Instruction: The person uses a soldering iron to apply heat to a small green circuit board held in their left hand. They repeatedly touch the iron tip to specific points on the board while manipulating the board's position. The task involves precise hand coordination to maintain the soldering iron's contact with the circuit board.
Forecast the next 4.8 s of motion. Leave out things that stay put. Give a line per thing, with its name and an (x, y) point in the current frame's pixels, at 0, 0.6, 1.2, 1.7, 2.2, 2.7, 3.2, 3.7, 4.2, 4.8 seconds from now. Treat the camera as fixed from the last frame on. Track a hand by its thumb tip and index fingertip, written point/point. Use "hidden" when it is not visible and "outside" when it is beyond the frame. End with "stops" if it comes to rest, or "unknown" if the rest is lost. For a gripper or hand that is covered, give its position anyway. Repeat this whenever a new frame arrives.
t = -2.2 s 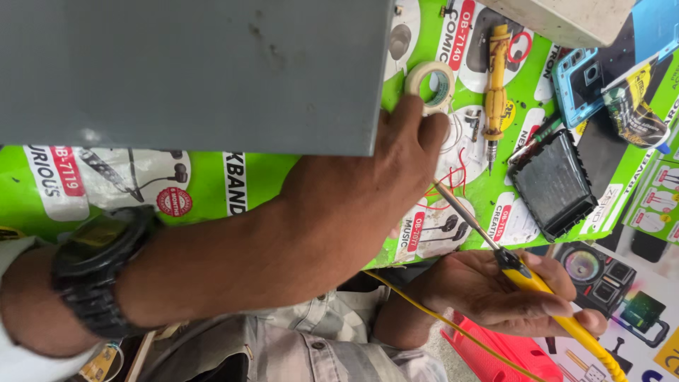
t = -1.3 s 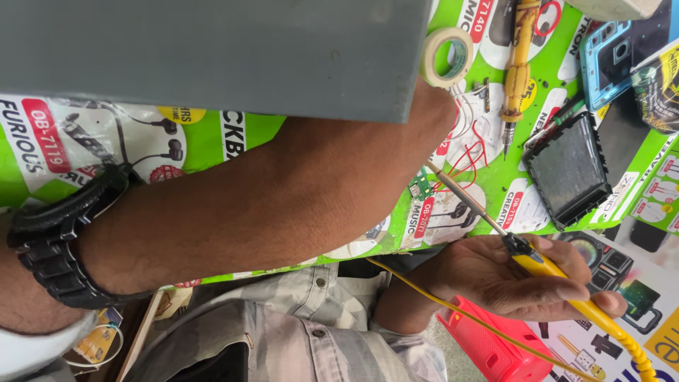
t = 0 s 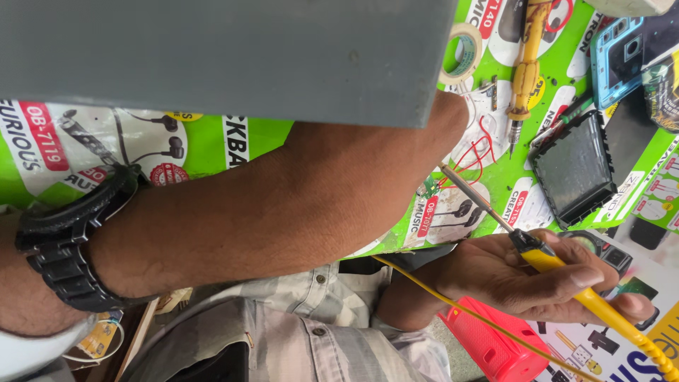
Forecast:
yellow soldering iron: (539, 256) (536, 260) (561, 261) (559, 239) (558, 238) (638, 233) (657, 214) (632, 220) (628, 210) (616, 215)
small green circuit board with wires: (429, 188) (428, 187) (427, 185) (434, 183) (439, 182) (470, 173) (477, 157) (428, 151) (402, 116) (399, 105)
left hand: (400, 149)/(410, 137) (404, 149)/(412, 132) (394, 143)/(406, 127) (379, 151)/(392, 147) (382, 149)/(393, 144) (446, 164)/(451, 138) (466, 157)/(471, 104) (418, 157)/(422, 106) (391, 138)/(413, 54) (397, 121)/(395, 59)
right hand: (597, 280)/(641, 292) (594, 276)/(645, 304) (601, 286)/(626, 273) (611, 254)/(653, 255) (572, 228)/(628, 257) (637, 250)/(655, 247) (671, 247)/(655, 212) (644, 237)/(635, 216) (629, 225)/(624, 208) (618, 229)/(615, 210)

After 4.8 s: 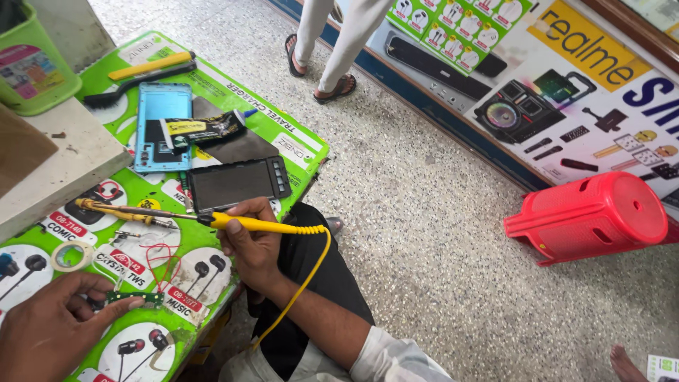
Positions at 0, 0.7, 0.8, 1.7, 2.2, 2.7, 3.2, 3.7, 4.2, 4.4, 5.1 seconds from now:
yellow soldering iron: (221, 221) (224, 223) (223, 224) (228, 231) (265, 248) (265, 256) (284, 244) (301, 232) (295, 218) (295, 215) (289, 226)
small green circuit board with wires: (136, 299) (126, 299) (123, 299) (124, 285) (139, 285) (130, 297) (141, 304) hidden hidden hidden hidden
left hand: (135, 308)/(103, 295) (126, 306)/(95, 291) (122, 306)/(100, 290) (111, 295)/(102, 292) (119, 293)/(109, 294) (113, 299)/(106, 305) (129, 307)/(116, 314) (120, 297)/(73, 275) (129, 291)/(122, 261) (128, 291)/(129, 266) (133, 289)/(129, 282)
right hand: (233, 221)/(234, 212) (238, 220)/(237, 211) (237, 220)/(237, 211) (244, 228)/(244, 221) (277, 227)/(277, 235) (273, 234)/(275, 246) (295, 226)/(289, 235) (319, 216)/(302, 222) (315, 218)/(305, 212) (314, 222)/(304, 206) (310, 219)/(295, 218)

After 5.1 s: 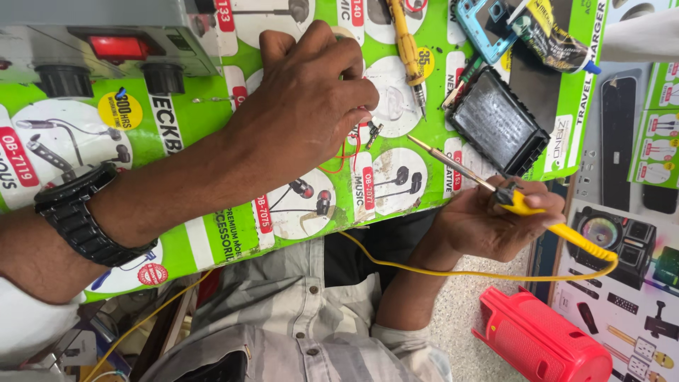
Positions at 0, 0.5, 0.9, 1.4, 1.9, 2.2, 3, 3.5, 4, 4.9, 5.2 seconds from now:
yellow soldering iron: (516, 202) (493, 202) (502, 200) (537, 197) (533, 195) (531, 194) (479, 181) (433, 180) (467, 173) (429, 158) (428, 159)
left hand: (362, 120)/(368, 112) (362, 117)/(362, 119) (362, 117)/(369, 110) (329, 145)/(318, 139) (339, 155)/(342, 154) (341, 145)/(345, 140) (342, 154)/(349, 145) (345, 171)/(356, 157) (370, 167)/(348, 173) (364, 167)/(365, 155) (351, 158)/(341, 153)
right hand: (562, 227)/(534, 204) (545, 213)/(519, 207) (548, 218)/(522, 203) (572, 225)/(552, 197) (568, 218)/(547, 195) (567, 219)/(545, 194) (414, 199)/(458, 200) (392, 175)/(424, 201) (423, 184)/(460, 194) (393, 177)/(415, 183) (386, 179)/(415, 187)

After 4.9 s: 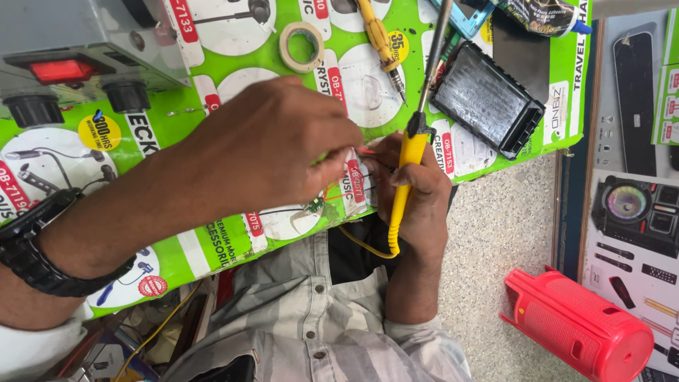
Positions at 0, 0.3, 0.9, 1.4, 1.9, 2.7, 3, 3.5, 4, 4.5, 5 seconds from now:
yellow soldering iron: (414, 146) (413, 148) (410, 147) (409, 147) (432, 153) (526, 176) (526, 183) (544, 180) (559, 162) (520, 184) (501, 197)
left hand: (336, 164)/(337, 151) (326, 154)/(315, 150) (326, 160)/(322, 151) (331, 165)/(325, 152) (334, 166)/(322, 156) (336, 168)/(326, 156) (339, 170)/(325, 159) (336, 168)/(321, 161) (325, 154)/(316, 155) (322, 149)/(308, 146) (312, 146)/(296, 151)
right hand: (379, 169)/(400, 174) (371, 171)/(400, 178) (368, 163)/(400, 173) (364, 163)/(398, 173) (396, 171)/(424, 169) (558, 223)/(541, 169) (561, 229)/(539, 177) (588, 203)/(550, 177) (588, 189)/(575, 151) (522, 170)/(568, 175) (547, 206)/(522, 191)

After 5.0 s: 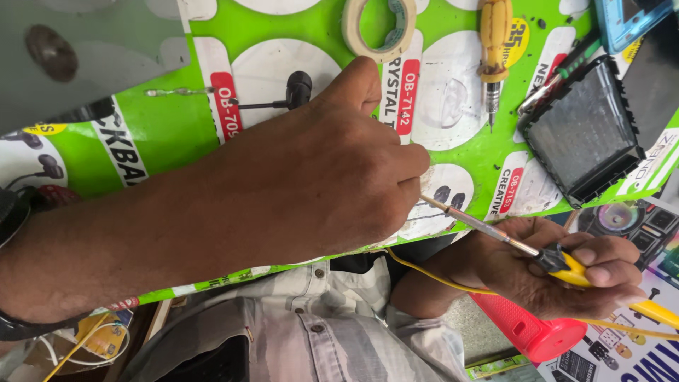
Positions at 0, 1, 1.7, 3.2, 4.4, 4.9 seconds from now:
yellow soldering iron: (569, 267) (568, 259) (570, 252) (570, 239) stops
right hand: (629, 307)/(596, 267) (605, 279)/(649, 264) (644, 285)/(587, 252) (636, 266)/(598, 236) (641, 268)/(592, 239) (636, 268)/(594, 243)

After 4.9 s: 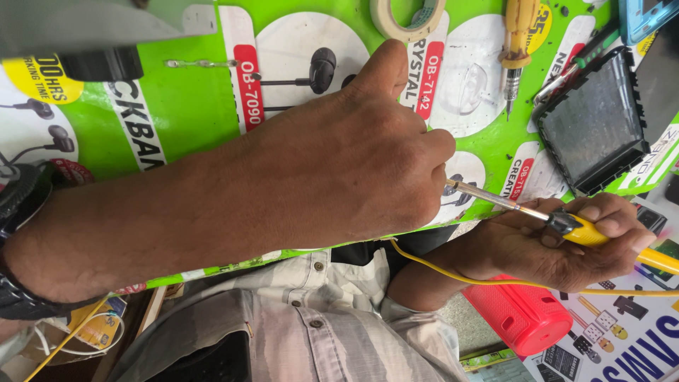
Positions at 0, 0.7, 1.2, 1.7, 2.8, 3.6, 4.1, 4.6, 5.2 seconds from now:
right hand: (646, 259)/(605, 235) (650, 259)/(603, 234) (645, 258)/(604, 235) (641, 258)/(601, 231) (642, 257)/(601, 229) (649, 262)/(608, 232) (649, 260)/(601, 225) (648, 256)/(608, 221) (647, 260)/(604, 226)

